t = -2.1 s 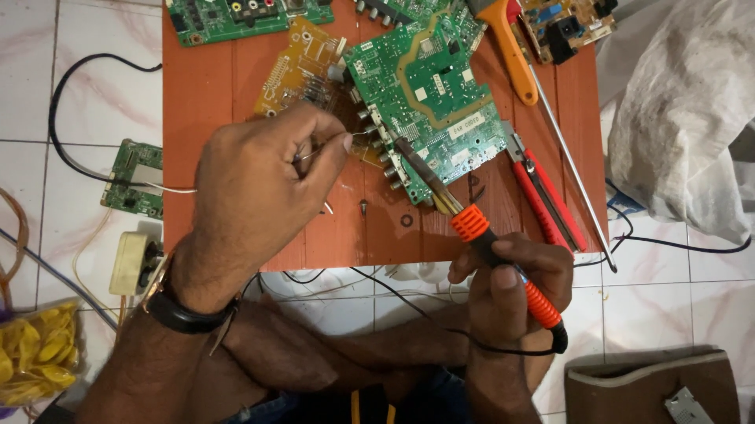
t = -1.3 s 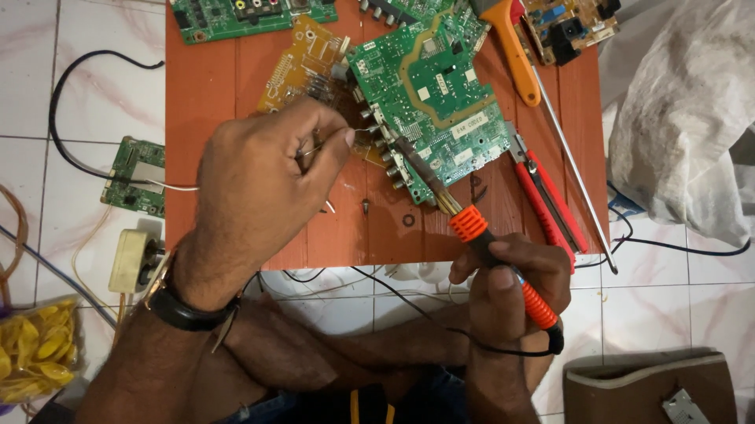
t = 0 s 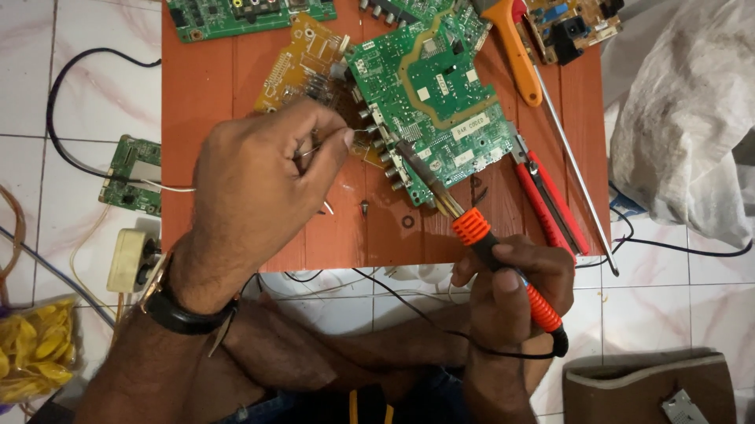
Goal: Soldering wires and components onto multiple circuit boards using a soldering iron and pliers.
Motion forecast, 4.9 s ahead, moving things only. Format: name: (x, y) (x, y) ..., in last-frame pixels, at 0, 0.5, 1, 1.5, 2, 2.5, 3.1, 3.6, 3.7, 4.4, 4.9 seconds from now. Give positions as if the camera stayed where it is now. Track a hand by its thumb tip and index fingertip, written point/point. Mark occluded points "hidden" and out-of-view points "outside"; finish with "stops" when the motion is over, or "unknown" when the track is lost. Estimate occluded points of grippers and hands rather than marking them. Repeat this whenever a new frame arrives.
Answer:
orange and black soldering iron: (478, 234) (475, 233) (474, 233) (477, 235) (483, 229) (548, 215) (676, 339) (704, 381) (707, 387) (658, 378) (543, 238)
large green circuit board with white labels and a row of jacks: (428, 105) (428, 105) (428, 112) (429, 114) (425, 112) (425, 112) (451, 54) (293, 91) (286, 180) (348, 162) (348, 162)
thin silver solder wire: (352, 131) (350, 130) (350, 132) (346, 135) (350, 127) (340, 129) (304, 161) (262, 197) (261, 197) (255, 195) (250, 194)
left hand: (339, 135)/(330, 144) (338, 135)/(330, 144) (337, 136)/(332, 148) (335, 139)/(327, 147) (336, 131)/(328, 143) (357, 141)/(333, 155) (408, 74)/(375, 106) (201, 119)/(224, 138) (199, 202)/(212, 219) (271, 218)/(271, 223) (227, 205)/(220, 195)
right hand: (510, 276)/(512, 257) (507, 279)/(508, 256) (504, 278)/(506, 256) (510, 281)/(512, 257) (521, 270)/(521, 249) (606, 277)/(586, 247) outside/(713, 387) outside outside outside (693, 296)/(611, 247)

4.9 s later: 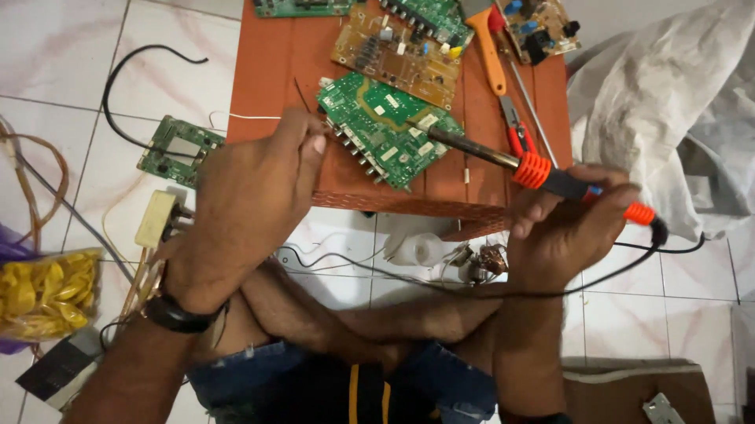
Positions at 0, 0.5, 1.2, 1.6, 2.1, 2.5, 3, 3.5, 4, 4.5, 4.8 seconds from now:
orange and black soldering iron: (537, 173) (496, 120) (489, 128) (486, 125) (483, 126) (483, 126) (481, 123) (477, 122) (479, 127) stops
thin silver solder wire: (329, 134) (347, 135) (346, 144) (348, 147) stops
left hand: (314, 139)/(307, 133) (334, 141)/(340, 137) (334, 148)/(339, 142) (336, 150)/(340, 147) (334, 150)/(338, 150) stops
right hand: (635, 201)/(584, 177) (578, 96)/(536, 115) (560, 95)/(524, 115) (551, 92)/(520, 117) (551, 93)/(518, 114) (551, 94)/(519, 113) (546, 92)/(515, 113) (537, 89)/(510, 114) (540, 96)/(515, 117) stops

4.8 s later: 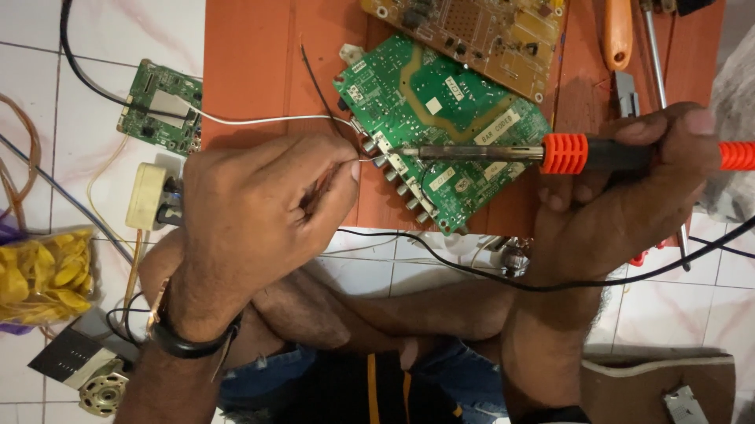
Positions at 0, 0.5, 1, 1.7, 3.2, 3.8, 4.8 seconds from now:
right hand: (718, 130)/(645, 146) (710, 137)/(641, 150) (702, 138)/(636, 156) (698, 143)/(632, 156) (714, 152)/(639, 153) (608, 136)/(651, 115) (718, 161)/(648, 149)

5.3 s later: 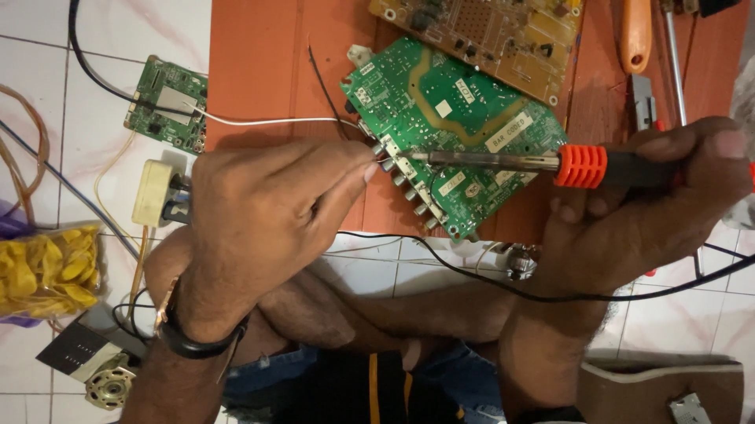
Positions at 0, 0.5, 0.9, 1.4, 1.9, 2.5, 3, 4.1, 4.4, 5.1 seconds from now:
orange and black soldering iron: (586, 166) (583, 173) (588, 171) (587, 166) (584, 169) (580, 171) (587, 175) (587, 179) (579, 183) (572, 219)
right hand: (628, 157)/(659, 143) (694, 159)/(660, 160) (649, 153)/(669, 139) (741, 176)/(663, 158) (650, 143)/(690, 127) (681, 169)/(668, 156) (733, 183)/(665, 174) (715, 174)/(665, 169) (628, 163)/(709, 143) (591, 158)/(675, 205)

